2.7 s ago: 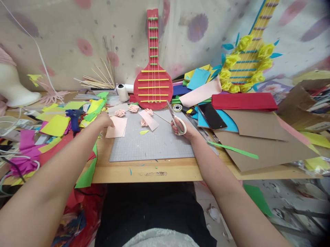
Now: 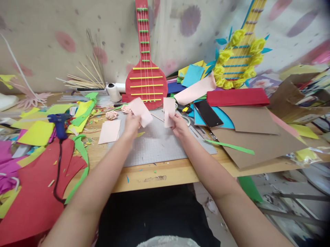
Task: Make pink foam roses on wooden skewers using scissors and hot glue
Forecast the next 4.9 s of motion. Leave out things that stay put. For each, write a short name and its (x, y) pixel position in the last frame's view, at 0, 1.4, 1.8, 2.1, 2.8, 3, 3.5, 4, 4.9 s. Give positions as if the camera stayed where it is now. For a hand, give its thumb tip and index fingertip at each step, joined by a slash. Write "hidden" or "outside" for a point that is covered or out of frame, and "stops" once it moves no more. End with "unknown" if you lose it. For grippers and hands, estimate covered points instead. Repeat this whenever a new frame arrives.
pink foam piece: (169, 111) (151, 126) (149, 121) (150, 120) (152, 119) (149, 120) (146, 121) stops
pink foam square: (140, 111) (109, 132) stops
left hand: (141, 114)/(139, 110) (148, 121)/(148, 120) (152, 124)/(149, 119) (151, 124)/(151, 121) (152, 126)/(152, 123) (151, 125)/(152, 125) (152, 124)/(152, 122) (152, 124)/(151, 121) (152, 122)/(151, 120)
right hand: (169, 113)/(169, 114) (156, 128)/(158, 124) (156, 129)/(157, 127) (156, 128)/(157, 127) (156, 127)/(157, 128) (156, 127)/(157, 128) (152, 130)/(151, 128) (155, 128)/(150, 127) (152, 128)/(155, 124)

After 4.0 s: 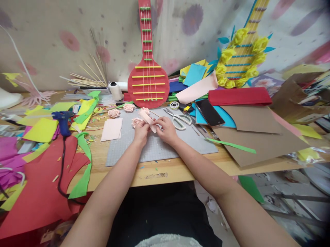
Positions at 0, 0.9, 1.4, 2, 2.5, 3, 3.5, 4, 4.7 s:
pink foam piece: (148, 120) (148, 120) (148, 121) (148, 123) (150, 125) (152, 121) (153, 126) stops
left hand: (154, 121)/(153, 119) (154, 120)/(152, 118) (153, 118)/(153, 118) (137, 113)/(139, 112) (151, 117)/(151, 118) (152, 117)/(153, 118) (156, 123)/(156, 123) (157, 124)/(158, 124) (156, 126)/(158, 125)
right hand: (156, 126)/(152, 125) (154, 126)/(157, 122) (152, 126)/(154, 127) (153, 127)/(157, 128) (152, 128)/(156, 129) (155, 125)/(159, 127) (158, 127)/(155, 126) (156, 128)/(159, 128) (156, 128)/(159, 128)

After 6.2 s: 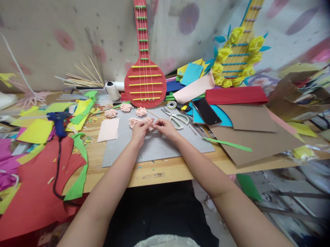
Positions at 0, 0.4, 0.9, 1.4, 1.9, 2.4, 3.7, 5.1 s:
white-handled scissors: (175, 118) (175, 118) (175, 118) (175, 118) (174, 117) (172, 116) (168, 125) (165, 124)
left hand: (154, 121)/(153, 120) (150, 119)/(149, 119) (146, 118)/(146, 118) (154, 122)/(150, 117) (150, 121)/(148, 121) (143, 119)/(148, 119) (141, 119)/(145, 119) (145, 117)/(146, 119)
right hand: (151, 126)/(154, 128) (151, 125)/(155, 129) (152, 122)/(155, 123) (156, 124)/(157, 125) (172, 117)/(173, 114) (177, 119)/(179, 114) (170, 117)/(167, 136) (167, 116)/(164, 131)

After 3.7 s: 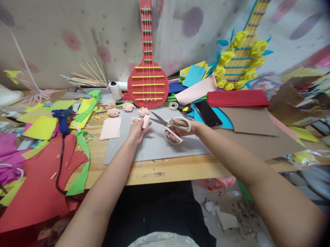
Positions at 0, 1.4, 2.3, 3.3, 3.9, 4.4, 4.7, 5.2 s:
white-handled scissors: (170, 126) (166, 124) (167, 114) (169, 116) (167, 124) (163, 123) stops
pink foam piece: (146, 121) (148, 120) (156, 124) (145, 115) (144, 114) (145, 115) (146, 115) (149, 117)
left hand: (143, 119)/(147, 119) (147, 117)/(147, 119) (153, 121)/(153, 120) (149, 115)/(147, 115) (147, 114)/(145, 113) (149, 116)/(147, 115) stops
right hand: (171, 118)/(168, 136) (169, 116)/(166, 131) (158, 121)/(163, 117) (161, 113)/(167, 118) (163, 129)/(169, 130) (157, 126)/(164, 131) (156, 125)/(164, 130) (159, 126)/(166, 130)

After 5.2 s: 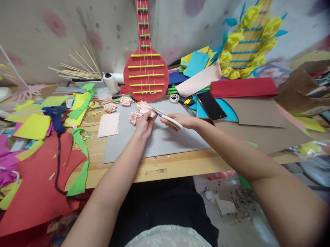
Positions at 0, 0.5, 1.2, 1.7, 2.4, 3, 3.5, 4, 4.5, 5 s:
white-handled scissors: (165, 117) (169, 118) (171, 119) (172, 120) (175, 114) (165, 117) (171, 109) (166, 115) (167, 118) (161, 118)
pink foam piece: (148, 112) (151, 114) (155, 116) (157, 117) (157, 117) (154, 113) (159, 113) (157, 114) (145, 108) (143, 109)
left hand: (150, 112)/(149, 111) (153, 114)/(152, 113) (160, 116)/(158, 116) (161, 117)/(159, 118) (162, 119)/(160, 118) (162, 116)/(159, 116) (156, 113)/(158, 113) (159, 115)/(157, 117) (147, 109)/(145, 109) (145, 110)/(144, 110)
right hand: (159, 121)/(168, 125) (165, 124)/(173, 125) (169, 127)/(177, 128) (170, 126)/(177, 126) (169, 109)/(171, 119) (160, 118)/(159, 118) (161, 115)/(166, 112) (159, 118)/(165, 114) (163, 125)/(169, 124) (152, 120)/(163, 127)

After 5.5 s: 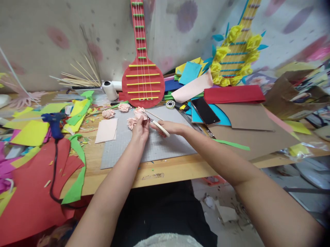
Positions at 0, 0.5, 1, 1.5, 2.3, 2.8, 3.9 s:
white-handled scissors: (157, 123) (157, 124) (160, 123) (164, 123) (165, 125) (165, 125) (163, 112)
pink foam piece: (141, 115) (142, 115) (144, 116) (147, 118) (150, 120) stops
left hand: (143, 117)/(141, 116) (143, 117)/(142, 116) (145, 116)/(145, 118) (150, 117)/(149, 119) (153, 119)/(151, 121) stops
right hand: (148, 127)/(160, 133) (148, 129)/(158, 132) (154, 129)/(165, 130) (161, 131)/(171, 131) (163, 132)/(171, 132) (162, 132)/(171, 133) (155, 119)/(161, 117)

